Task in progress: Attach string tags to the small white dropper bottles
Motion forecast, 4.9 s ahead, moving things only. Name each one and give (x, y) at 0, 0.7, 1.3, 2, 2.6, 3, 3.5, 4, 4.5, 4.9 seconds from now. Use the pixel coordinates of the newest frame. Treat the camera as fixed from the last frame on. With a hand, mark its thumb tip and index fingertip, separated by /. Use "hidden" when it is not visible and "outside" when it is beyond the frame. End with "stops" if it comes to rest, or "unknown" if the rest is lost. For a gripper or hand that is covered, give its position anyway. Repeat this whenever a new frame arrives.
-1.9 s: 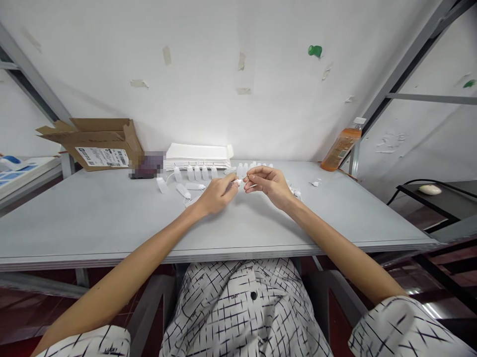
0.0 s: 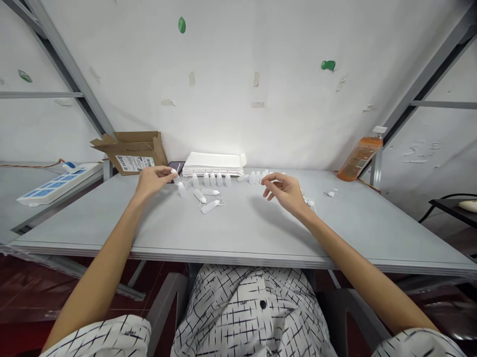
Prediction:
small translucent dropper bottle: (243, 178) (243, 178) (243, 178) hidden hidden hidden hidden (251, 193) (252, 188) (254, 191)
white bottle cap with string tether: hidden hidden hidden hidden hidden hidden hidden (278, 187) (266, 186) (262, 189)
left hand: (179, 174)/(175, 172) (188, 178)/(185, 178) (176, 168)/(174, 163) (242, 180)/(244, 181) (250, 189)/(251, 185) (247, 194)/(251, 192) (246, 197)/(246, 193) (249, 195)/(251, 195) (253, 192)/(255, 189) (256, 195)/(257, 191)
right hand: (263, 181)/(263, 185) (263, 183)/(262, 186) (266, 180)/(265, 183) (280, 173)/(276, 176) (282, 168)/(280, 177) (284, 173)/(282, 180) (283, 190)/(279, 190) (280, 186)/(280, 188) (265, 186)/(265, 186) (261, 191)/(258, 188)

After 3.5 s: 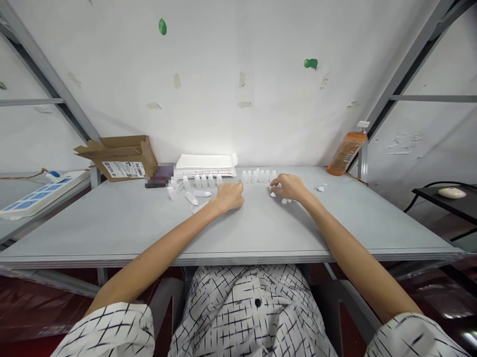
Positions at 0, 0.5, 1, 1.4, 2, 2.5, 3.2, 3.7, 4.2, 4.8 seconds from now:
white bottle cap with string tether: hidden (269, 185) (257, 185) (253, 188) stops
left hand: (239, 196)/(238, 193) (241, 195)/(243, 194) (245, 191)/(247, 188) (248, 194)/(249, 190) (248, 194)/(249, 191) stops
right hand: (275, 187)/(271, 188) (272, 184)/(272, 186) (256, 185)/(256, 184) (252, 191)/(249, 187) (249, 189)/(250, 194) (249, 185)/(261, 201) (248, 192)/(250, 195) (250, 187)/(260, 202) (254, 193)/(254, 191) (249, 194)/(251, 195)

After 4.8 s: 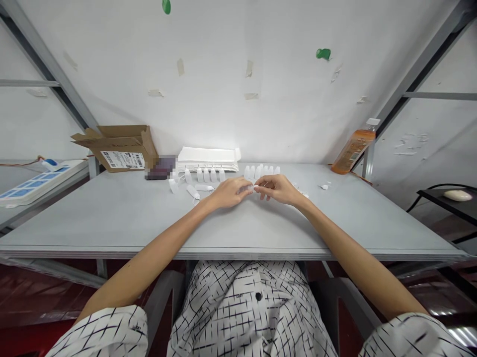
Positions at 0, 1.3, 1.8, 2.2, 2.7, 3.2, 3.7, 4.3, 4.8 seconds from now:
tiny translucent dropper tip: hidden hidden (280, 178) (273, 177) (260, 183) stops
right hand: (253, 189)/(255, 191) (285, 185)/(284, 187) (281, 177)/(282, 179) (272, 178)/(272, 178) (261, 185)/(260, 184) (257, 187)/(260, 187) (258, 188)/(260, 188) (262, 181)/(260, 168) (258, 187)/(256, 183)

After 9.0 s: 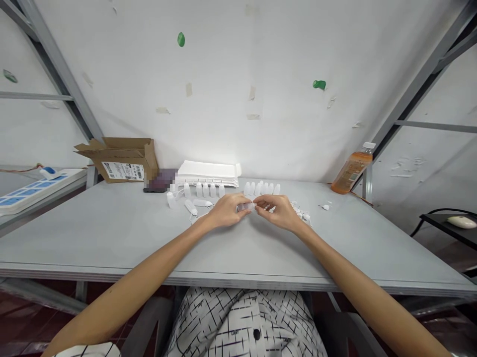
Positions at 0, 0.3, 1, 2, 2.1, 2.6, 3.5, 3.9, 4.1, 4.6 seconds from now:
small translucent dropper bottle: (247, 207) (247, 207) (248, 206) (249, 205) (249, 205) (248, 208) (248, 207) (247, 208) (246, 208) (251, 197)
left hand: (251, 210)/(253, 207) (251, 211)/(253, 207) (251, 210)/(254, 207) (251, 211)/(255, 206) (251, 210)/(255, 206) (250, 212)/(253, 209) (251, 212)/(253, 209) (250, 212)/(253, 212) (250, 212)/(251, 212) (255, 202)/(256, 194)

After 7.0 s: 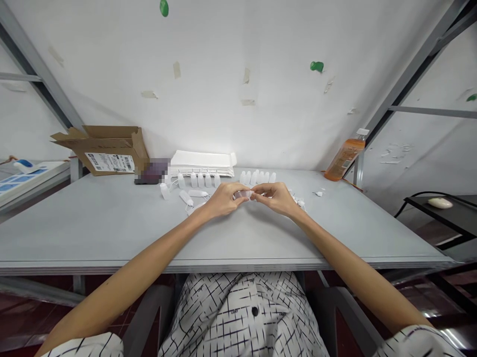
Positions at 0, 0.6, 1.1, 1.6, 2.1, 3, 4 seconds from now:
small translucent dropper bottle: (244, 194) (247, 196) (247, 194) (249, 195) (247, 189) (237, 185) (240, 190)
left hand: (247, 199)/(252, 193) (244, 198)/(252, 197) (242, 195)/(248, 197) (247, 196)/(248, 200) (248, 192)/(252, 185) (242, 180)/(243, 185) (246, 186)/(241, 191)
right hand: (252, 195)/(249, 196) (251, 198)/(250, 197) (251, 195)/(253, 195) (252, 196)/(257, 195) (255, 184)/(255, 188) (257, 197)/(252, 197) (251, 190)/(251, 186)

